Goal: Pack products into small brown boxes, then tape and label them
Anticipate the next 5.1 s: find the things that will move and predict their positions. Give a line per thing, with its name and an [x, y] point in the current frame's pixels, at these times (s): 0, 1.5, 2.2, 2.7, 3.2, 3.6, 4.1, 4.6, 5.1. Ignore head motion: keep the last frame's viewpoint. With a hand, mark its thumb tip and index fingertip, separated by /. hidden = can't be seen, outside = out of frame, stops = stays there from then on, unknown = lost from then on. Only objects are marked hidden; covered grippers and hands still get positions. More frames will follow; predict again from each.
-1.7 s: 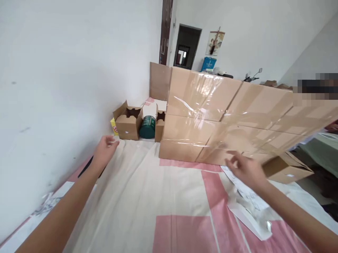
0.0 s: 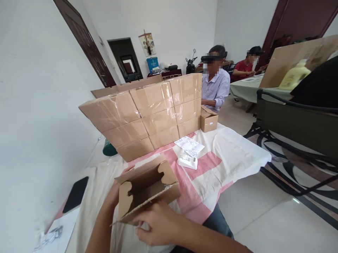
small brown box with torn flap: [146, 191] [149, 196] [151, 195] [152, 185] [150, 177] [151, 175] [151, 176] [151, 175] [151, 173]
yellow snack carton: hidden [148, 178] [155, 188] [152, 177] hidden hidden hidden hidden hidden
left hand: [131, 174]/[135, 172] [137, 194]/[135, 182] [135, 196]/[138, 191] [135, 170]/[138, 168] [161, 187]/[160, 171] [158, 182]/[160, 168] stops
right hand: [137, 234]/[135, 231] [167, 179]/[166, 158] [174, 183]/[172, 168] [173, 172]/[173, 164] [173, 168]/[173, 159] [194, 154]/[195, 159] [189, 159]/[194, 160] [187, 158]/[197, 158] [191, 159]/[201, 161]

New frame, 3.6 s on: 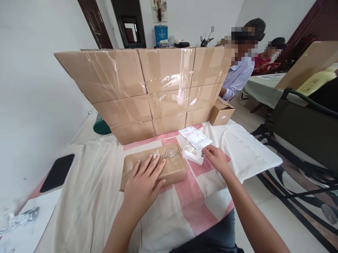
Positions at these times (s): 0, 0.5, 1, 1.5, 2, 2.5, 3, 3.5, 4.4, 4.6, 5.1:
small brown box with torn flap: [154, 168] [155, 169] [154, 168] [154, 166] [155, 166] [154, 164] [154, 163] [152, 163] [140, 159] [140, 159] [149, 161]
strip of clear tape: hidden hidden hidden hidden hidden hidden hidden hidden [145, 147] [143, 147] [132, 168]
left hand: [162, 177]/[165, 161] [161, 178]/[165, 162] [163, 178]/[165, 162] [163, 176]/[165, 161] [163, 177]/[165, 161] [164, 176]/[165, 160] [164, 175]/[165, 159] [162, 171]/[162, 156] [142, 143]/[144, 147] [137, 139]/[140, 146] [130, 164]/[124, 177]
right hand: [204, 149]/[203, 154] [196, 154]/[203, 156] [196, 152]/[206, 154] [201, 154]/[211, 158] [201, 155]/[210, 159] [200, 156]/[208, 159] [202, 158]/[209, 158] [199, 150]/[203, 153] [150, 151]/[137, 149] [149, 151]/[142, 147] [149, 156]/[146, 148]

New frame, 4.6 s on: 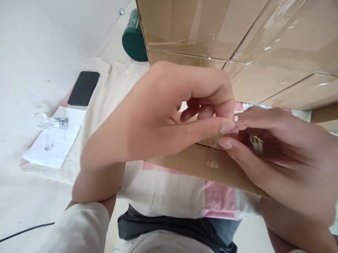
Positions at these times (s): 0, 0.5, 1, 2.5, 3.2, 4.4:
small brown box with torn flap: [209, 155] [201, 150] [198, 149] [199, 159] stops
strip of clear tape: [224, 134] [174, 155] [168, 143] [171, 142] stops
left hand: [236, 106]/[216, 126] [173, 148]/[154, 159] [165, 145]/[150, 151] [177, 94]/[169, 101] [179, 103]/[173, 104] [176, 104]/[171, 104]
right hand: [222, 141]/[220, 131] [203, 140]/[200, 119] [204, 138]/[203, 118] [296, 125]/[283, 120] [283, 131]/[273, 124] [287, 128]/[279, 127]

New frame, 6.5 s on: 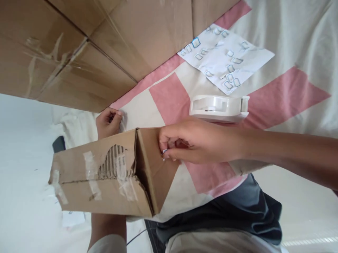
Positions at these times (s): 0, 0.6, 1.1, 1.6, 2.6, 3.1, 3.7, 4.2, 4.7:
small white label sticker: [165, 153] [166, 160] [166, 167] [165, 166] [164, 165] stops
right hand: [167, 153]/[170, 157] [165, 165]/[173, 162] [168, 169]/[174, 167] [166, 164]/[172, 164] [161, 160]/[175, 146] [164, 168]/[174, 147] [161, 156]/[175, 148] [160, 153]/[176, 149] [162, 155]/[178, 148]

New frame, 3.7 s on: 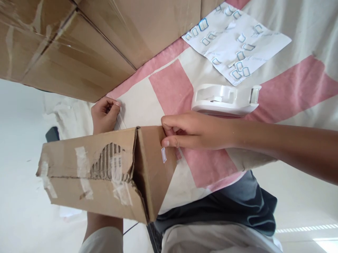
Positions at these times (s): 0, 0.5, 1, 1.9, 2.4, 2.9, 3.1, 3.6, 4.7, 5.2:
small brown box with torn flap: [107, 173] [107, 173] [107, 173] [107, 173] [78, 183] hidden hidden hidden hidden outside
right hand: [161, 148]/[177, 140] [161, 145]/[178, 142] [162, 147]/[181, 140] [158, 148]/[162, 126] [168, 195]/[145, 128] unknown

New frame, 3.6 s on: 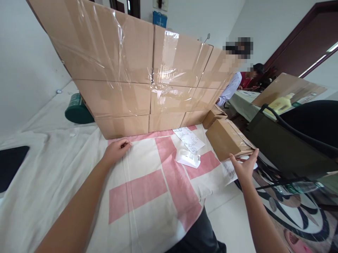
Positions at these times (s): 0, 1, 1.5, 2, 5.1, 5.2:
small brown box with torn flap: [228, 139] [222, 128] [220, 123] stops
green can: [79, 110] [79, 110] [79, 110] [79, 110] [133, 193] [135, 193]
small brown box with open flaps: hidden [87, 104] [87, 104] [87, 104] [142, 157] [142, 157]
left hand: [131, 144]/[127, 148] [132, 144]/[127, 149] [131, 144]/[128, 148] [124, 140]/[122, 144] [159, 188]/[153, 188] [162, 192]/[154, 192]
right hand: [228, 155]/[257, 149] [221, 141]/[247, 136] [218, 133]/[241, 127] [193, 127]/[201, 129] [170, 171]/[148, 155] [171, 169]/[149, 153]

